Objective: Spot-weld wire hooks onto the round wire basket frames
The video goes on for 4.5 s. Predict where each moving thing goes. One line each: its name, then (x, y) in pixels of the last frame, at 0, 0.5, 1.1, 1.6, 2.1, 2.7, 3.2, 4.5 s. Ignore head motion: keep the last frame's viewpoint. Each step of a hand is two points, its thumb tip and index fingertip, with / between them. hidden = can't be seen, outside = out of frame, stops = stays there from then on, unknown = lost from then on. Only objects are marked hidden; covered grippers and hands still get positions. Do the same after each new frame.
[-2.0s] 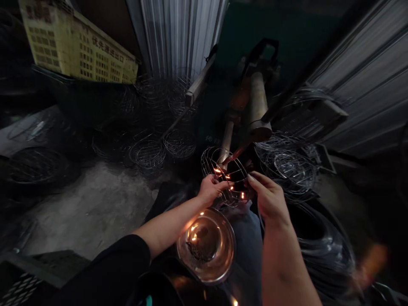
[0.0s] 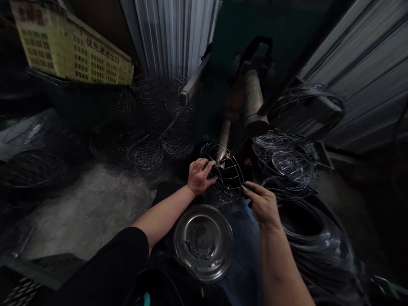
left hand: (216, 177)/(214, 163) (217, 177)/(215, 162) (217, 177)/(211, 160) (219, 177)/(210, 162) (216, 173)/(206, 162) (216, 172)/(210, 168) (216, 172)/(211, 172) (214, 171)/(210, 177)
right hand: (241, 188)/(243, 184) (240, 179)/(242, 176) (243, 181)/(243, 178) (243, 181)/(243, 178) (234, 164)/(237, 165) (237, 168)/(239, 168) (242, 174)/(243, 171) (241, 174)/(244, 171)

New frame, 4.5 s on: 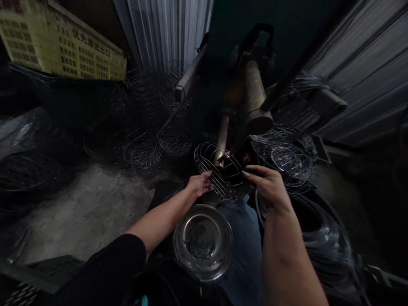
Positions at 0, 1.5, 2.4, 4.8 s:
left hand: (212, 171)/(209, 177) (219, 186)/(219, 169) (222, 184)/(215, 164) (124, 194)/(123, 193)
right hand: (241, 174)/(244, 170) (244, 187)/(246, 183) (241, 174)/(244, 172) (227, 210)/(224, 202)

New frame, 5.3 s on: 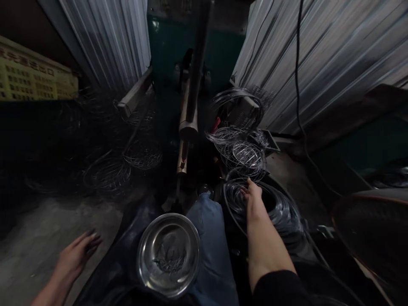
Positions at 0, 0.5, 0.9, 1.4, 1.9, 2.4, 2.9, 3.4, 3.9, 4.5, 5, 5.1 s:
round wire basket frame: hidden (249, 160) (261, 190) (151, 193) (165, 177) (172, 179) (177, 175) (180, 165) (178, 156) (179, 160) (175, 163) (176, 163)
left hand: (95, 235)/(94, 233) (84, 232)/(83, 230) (134, 209)/(129, 193) (127, 199)/(123, 181) (149, 173)/(148, 169) (160, 171)/(159, 173) (156, 170)/(155, 172) (157, 166)/(149, 155) (156, 158)/(143, 152) (158, 161)/(146, 155) (156, 164)/(146, 157) (157, 164)/(147, 157)
right hand: (247, 176)/(247, 178) (260, 171)/(256, 172) (282, 210)/(285, 210) (168, 211)/(169, 210) (167, 184)/(168, 179) (173, 183)/(176, 175) (197, 168)/(202, 163) (209, 160)/(213, 158) (198, 206)/(199, 201) (160, 262)/(161, 261) (172, 249)/(177, 240) (173, 250)/(178, 239)

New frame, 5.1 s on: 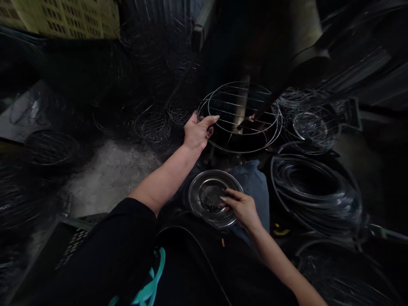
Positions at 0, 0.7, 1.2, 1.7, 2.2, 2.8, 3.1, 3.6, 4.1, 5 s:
round wire basket frame: (240, 117) (242, 118) (240, 115) (241, 115) (239, 113) (238, 109) stops
bunch of small wire hooks: (224, 200) (242, 193) (265, 191) (266, 192) (262, 139) (247, 136) (245, 135) (247, 134) (247, 131) (244, 144)
left hand: (219, 116)/(204, 108) (220, 116)/(207, 111) (219, 113)/(205, 112) (218, 114)/(203, 115) (216, 113)/(203, 111) (218, 109)/(205, 107) (218, 106)/(206, 103) (220, 103)/(209, 101) (220, 101)/(209, 97) (218, 94)/(207, 87)
right hand: (221, 197)/(222, 190) (243, 192)/(246, 188) (264, 187)/(270, 186) (268, 188)/(271, 189) (265, 139)/(266, 136) (247, 136)/(247, 137) (245, 135)/(246, 135) (247, 134)/(248, 133) (248, 128)/(249, 129) (246, 142)/(250, 140)

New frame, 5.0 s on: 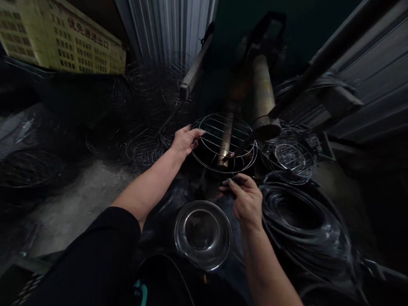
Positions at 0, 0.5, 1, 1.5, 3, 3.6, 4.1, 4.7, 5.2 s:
round wire basket frame: (224, 143) (222, 144) (224, 144) (224, 143) (217, 147) (219, 152) (222, 145) (224, 144) (226, 144)
bunch of small wire hooks: (228, 181) (226, 170) (229, 166) (229, 168) (241, 227) (248, 221) (225, 166) (229, 167) (231, 165)
left hand: (205, 133)/(196, 124) (207, 136)/(197, 130) (206, 138)/(197, 134) (208, 137)/(198, 132) (195, 140)/(185, 138) (200, 147)/(190, 141) (204, 143)/(194, 141) (207, 140)/(197, 137) (209, 139)/(199, 136)
right hand: (229, 180)/(234, 177) (225, 169)/(226, 167) (231, 166)/(232, 167) (229, 167)/(231, 167) (242, 227)/(242, 223) (248, 222)/(249, 216) (224, 164)/(223, 167) (231, 168)/(231, 169) (232, 163)/(233, 165)

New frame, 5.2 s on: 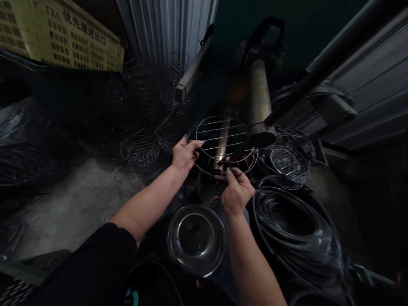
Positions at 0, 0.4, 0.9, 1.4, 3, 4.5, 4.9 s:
bunch of small wire hooks: (226, 170) (225, 186) (221, 191) (224, 173) (217, 190) (225, 174) (227, 171)
right hand: (227, 168)/(228, 169) (226, 190)/(223, 188) (222, 192)/(221, 187) (225, 173)/(225, 171) (216, 193)/(213, 189) (226, 175)/(228, 175) (228, 172)/(230, 172)

